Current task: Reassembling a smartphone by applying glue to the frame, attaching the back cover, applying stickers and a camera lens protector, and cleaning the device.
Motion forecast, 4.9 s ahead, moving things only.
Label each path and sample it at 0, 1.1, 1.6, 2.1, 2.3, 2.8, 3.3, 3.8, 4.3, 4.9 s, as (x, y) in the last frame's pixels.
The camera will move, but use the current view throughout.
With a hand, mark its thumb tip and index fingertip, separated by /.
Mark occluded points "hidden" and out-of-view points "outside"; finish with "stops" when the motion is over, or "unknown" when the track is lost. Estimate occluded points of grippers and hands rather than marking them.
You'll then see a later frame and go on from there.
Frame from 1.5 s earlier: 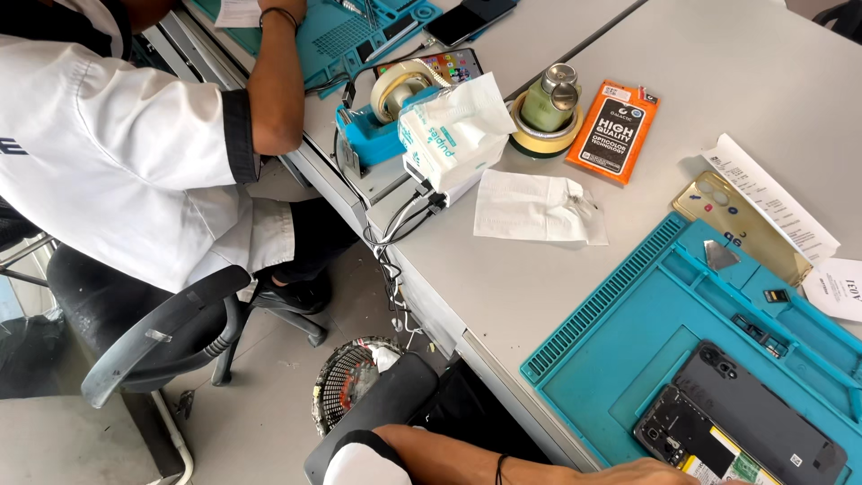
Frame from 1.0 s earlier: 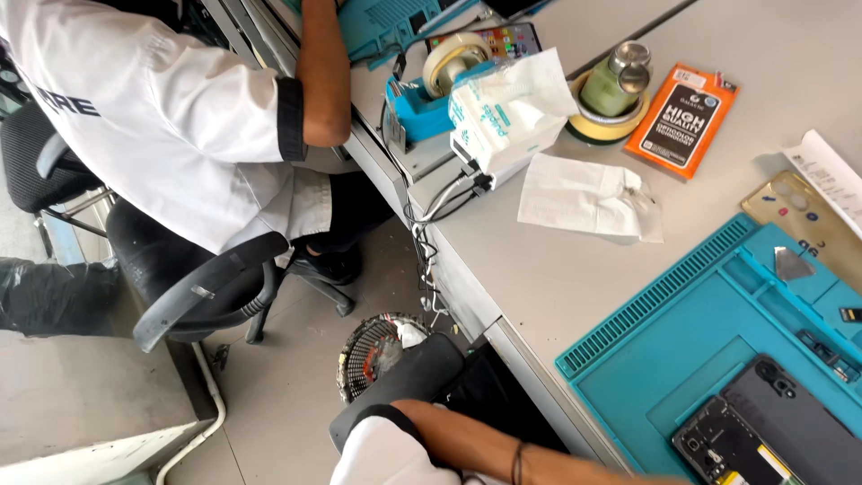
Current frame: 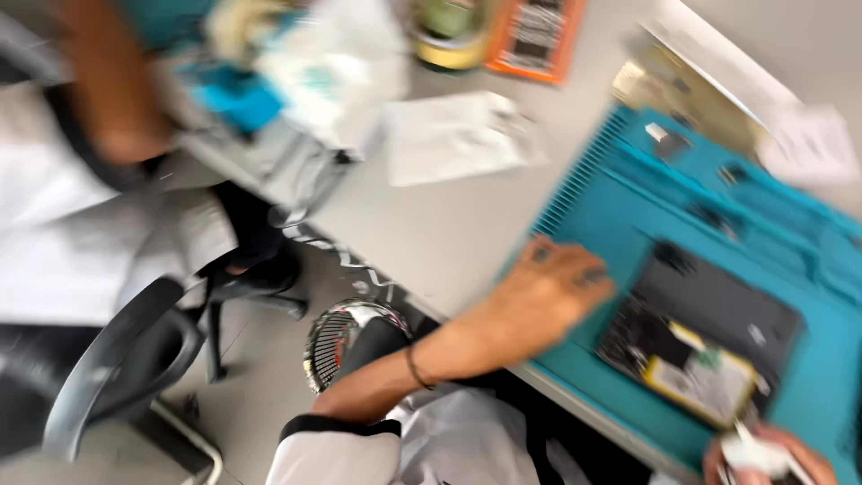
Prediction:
white glue tube: (754, 459) (629, 397) (624, 395) (624, 393) (626, 396) (636, 402) (650, 413) (666, 426) (683, 440) (702, 455)
left hand: (575, 287)/(605, 286) (585, 402)/(598, 398) (583, 410)/(593, 401) (584, 413)/(593, 404) (585, 415)/(596, 407) (592, 425)/(605, 416) (605, 436)/(619, 427) (623, 447)/(637, 440) (639, 456)/(658, 455) (664, 468)/(685, 464)
right hand: (741, 458)/(745, 434) (598, 394)/(629, 359) (597, 390)/(625, 358) (596, 390)/(624, 356) (598, 391)/(627, 358) (608, 394)/(636, 364) (622, 405)/(653, 374) (636, 415)/(669, 386) (649, 429)/(685, 402) (668, 440)/(708, 416)

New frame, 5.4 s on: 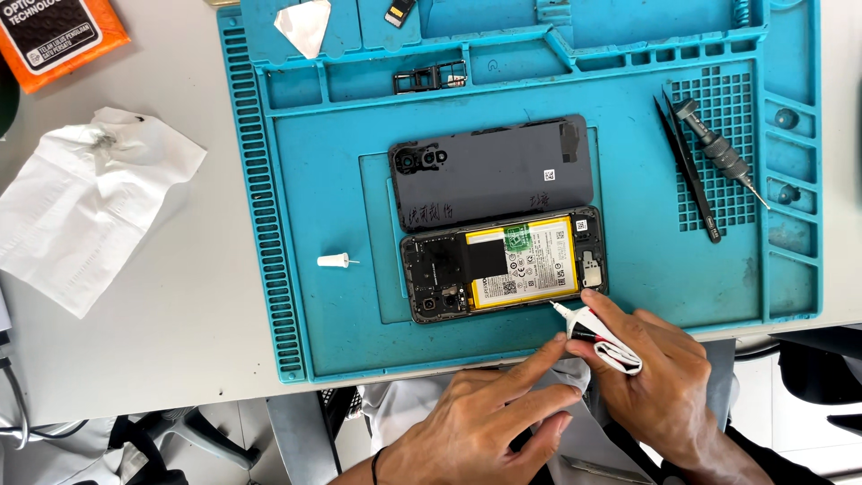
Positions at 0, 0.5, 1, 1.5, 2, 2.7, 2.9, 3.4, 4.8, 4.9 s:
white glue tube: (602, 341) (625, 341) (647, 335) (656, 316) (659, 265) (650, 238) (639, 239) (615, 241) (470, 260) (462, 262)
left hand: (557, 405)/(570, 400) (587, 411)/(598, 395) (609, 411)/(625, 392) (620, 399)/(639, 370) (453, 335)/(416, 292) (438, 338)/(406, 288) (437, 337)/(408, 289) (434, 335)/(408, 294) (395, 359)/(390, 345) (396, 361)/(390, 346)
right hand: (569, 344)/(592, 296) (593, 341)/(617, 297) (613, 335)/(639, 290) (617, 318)/(646, 272) (626, 274)/(651, 226) (616, 247)/(638, 203) (607, 250)/(626, 206) (583, 254)/(602, 204) (461, 268)/(458, 220) (448, 273)/(447, 222)

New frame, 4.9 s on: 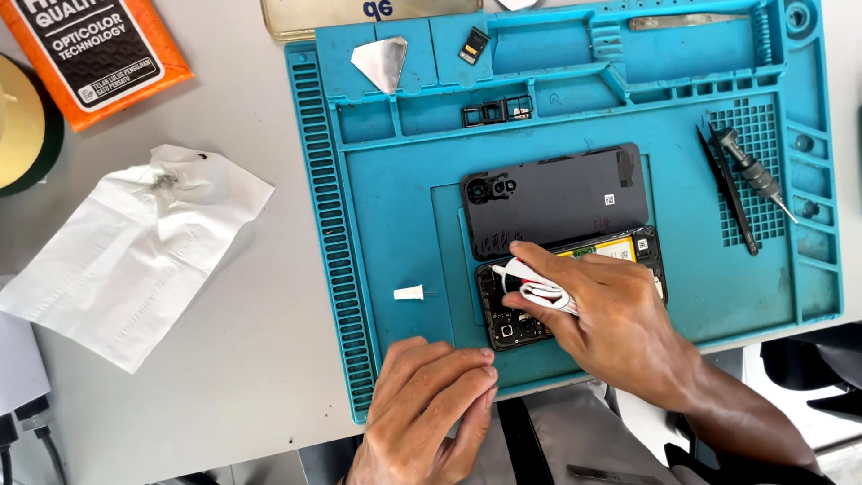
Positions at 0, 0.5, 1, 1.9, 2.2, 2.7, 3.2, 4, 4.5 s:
white glue tube: (536, 286) (529, 304) (538, 326) (548, 367) (554, 375) (434, 462) outside outside outside
small white glue cap with pin: (408, 292) (408, 292) (408, 292) (408, 292) (408, 292) (408, 292) (419, 288) (679, 400) (685, 424)
left hand: (497, 389)/(494, 375) (495, 387)/(491, 375) (480, 375)/(487, 370) (485, 377)/(487, 367) (482, 378)/(487, 371) (462, 475)/(405, 389) (447, 481)/(419, 398) outside/(662, 425) outside/(662, 430)
right hand: (520, 297)/(520, 247) (509, 319)/(512, 264) (520, 344)/(519, 284) (520, 381)/(525, 322) (529, 388)/(528, 328) (468, 460)/(426, 458) (443, 294)/(399, 282) (687, 415)/(681, 379) (686, 431)/(695, 403)

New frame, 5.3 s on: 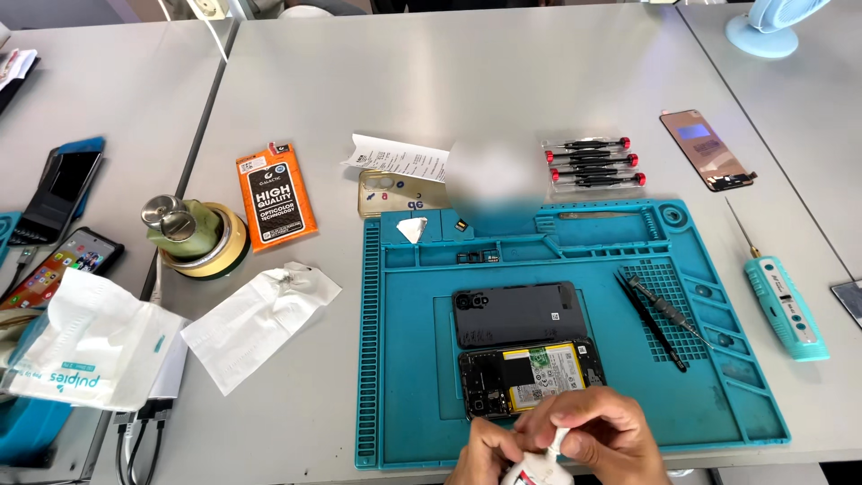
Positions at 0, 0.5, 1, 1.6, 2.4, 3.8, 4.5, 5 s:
white glue tube: (536, 472) (527, 479) (324, 405) (292, 389) stops
small white glue cap with pin: (559, 439) (554, 459) (342, 365) (333, 359) stops
dark phone back cover: (519, 314) (519, 314) (519, 314) (519, 315) (540, 413) (526, 377) stops
left hand: (556, 480)/(510, 452) (536, 484)/(510, 468) (312, 390)/(313, 383) (303, 405)/(300, 399) (516, 482)/(493, 380) (486, 419)/(477, 366) (482, 413)/(476, 384) (486, 407)/(486, 384)
right hand: (564, 438)/(557, 419) (560, 457)/(554, 435) (629, 396)/(595, 375) (546, 333)/(527, 281) (574, 425)/(549, 368) (535, 420)/(518, 373) (520, 418)/(500, 397) (518, 413)/(499, 396)

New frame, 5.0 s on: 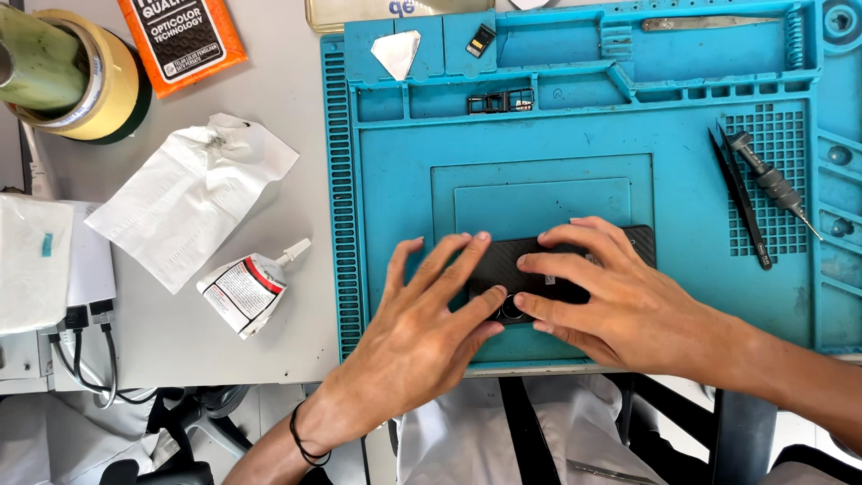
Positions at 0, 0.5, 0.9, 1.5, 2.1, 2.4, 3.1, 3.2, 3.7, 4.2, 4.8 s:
dark phone back cover: (558, 275) (555, 277) (566, 274) (566, 278) (567, 276) (570, 274) (591, 277) (593, 284) (581, 283) (583, 296) (597, 294)
black smartphone body: (558, 279) (558, 279) (558, 279) (558, 279) (558, 279) (558, 279) (590, 274) (592, 279) (580, 277) (582, 292) (596, 290)
left hand: (496, 318)/(500, 292) (513, 320)/(508, 297) (514, 319)/(507, 295) (514, 322)/(507, 297) (532, 326)/(577, 310) (542, 320)/(601, 310) (557, 317)/(550, 243) (549, 315)/(558, 254) (497, 287)/(544, 267) (547, 290)/(551, 284) (539, 290)/(550, 288)
right hand: (537, 323)/(515, 302) (576, 321)/(577, 237) (603, 321)/(609, 232) (593, 321)/(600, 230) (632, 317)/(630, 229) (643, 317)/(634, 227) (638, 319)/(642, 235) (643, 303)/(644, 243) (626, 281)/(610, 247) (603, 294)/(592, 278) (637, 289)/(615, 268)

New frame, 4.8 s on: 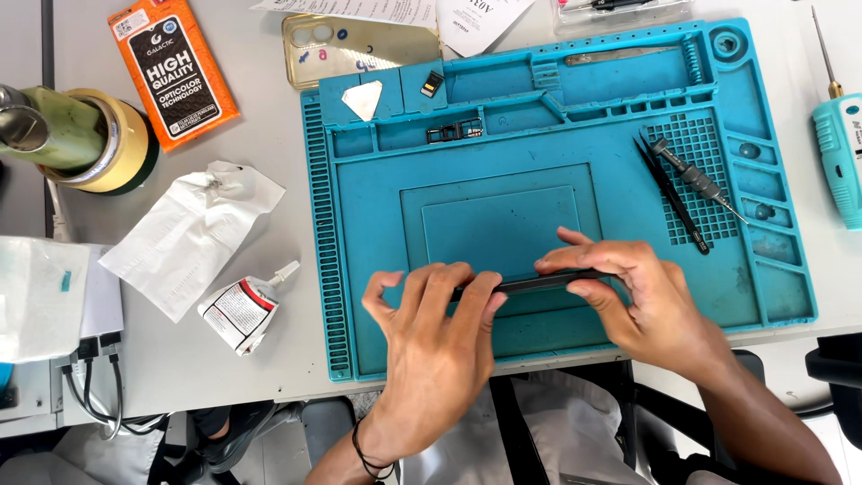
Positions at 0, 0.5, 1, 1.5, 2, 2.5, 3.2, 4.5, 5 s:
dark phone back cover: (533, 284) (532, 275) (552, 292) (591, 338) (555, 306) (510, 284) (524, 305) (529, 306) (525, 260)
black smartphone body: (533, 282) (532, 273) (553, 288) (591, 334) (556, 300) (510, 276) (524, 293) (529, 296) (524, 261)
left hand: (487, 287)/(495, 284) (531, 272)/(518, 274) (546, 283)/(542, 289) (522, 318)/(547, 299) (485, 303)/(506, 268) (448, 282)/(460, 270) (401, 290)/(415, 300) (472, 301)/(483, 294) (467, 309)/(454, 268)
right hand: (575, 281)/(558, 267) (557, 279)/(597, 270) (604, 290)/(575, 272) (611, 353)/(593, 312) (597, 316)/(583, 275) (542, 311)/(539, 278) (579, 288)/(563, 282) (578, 310)/(568, 277) (572, 224)/(561, 209)

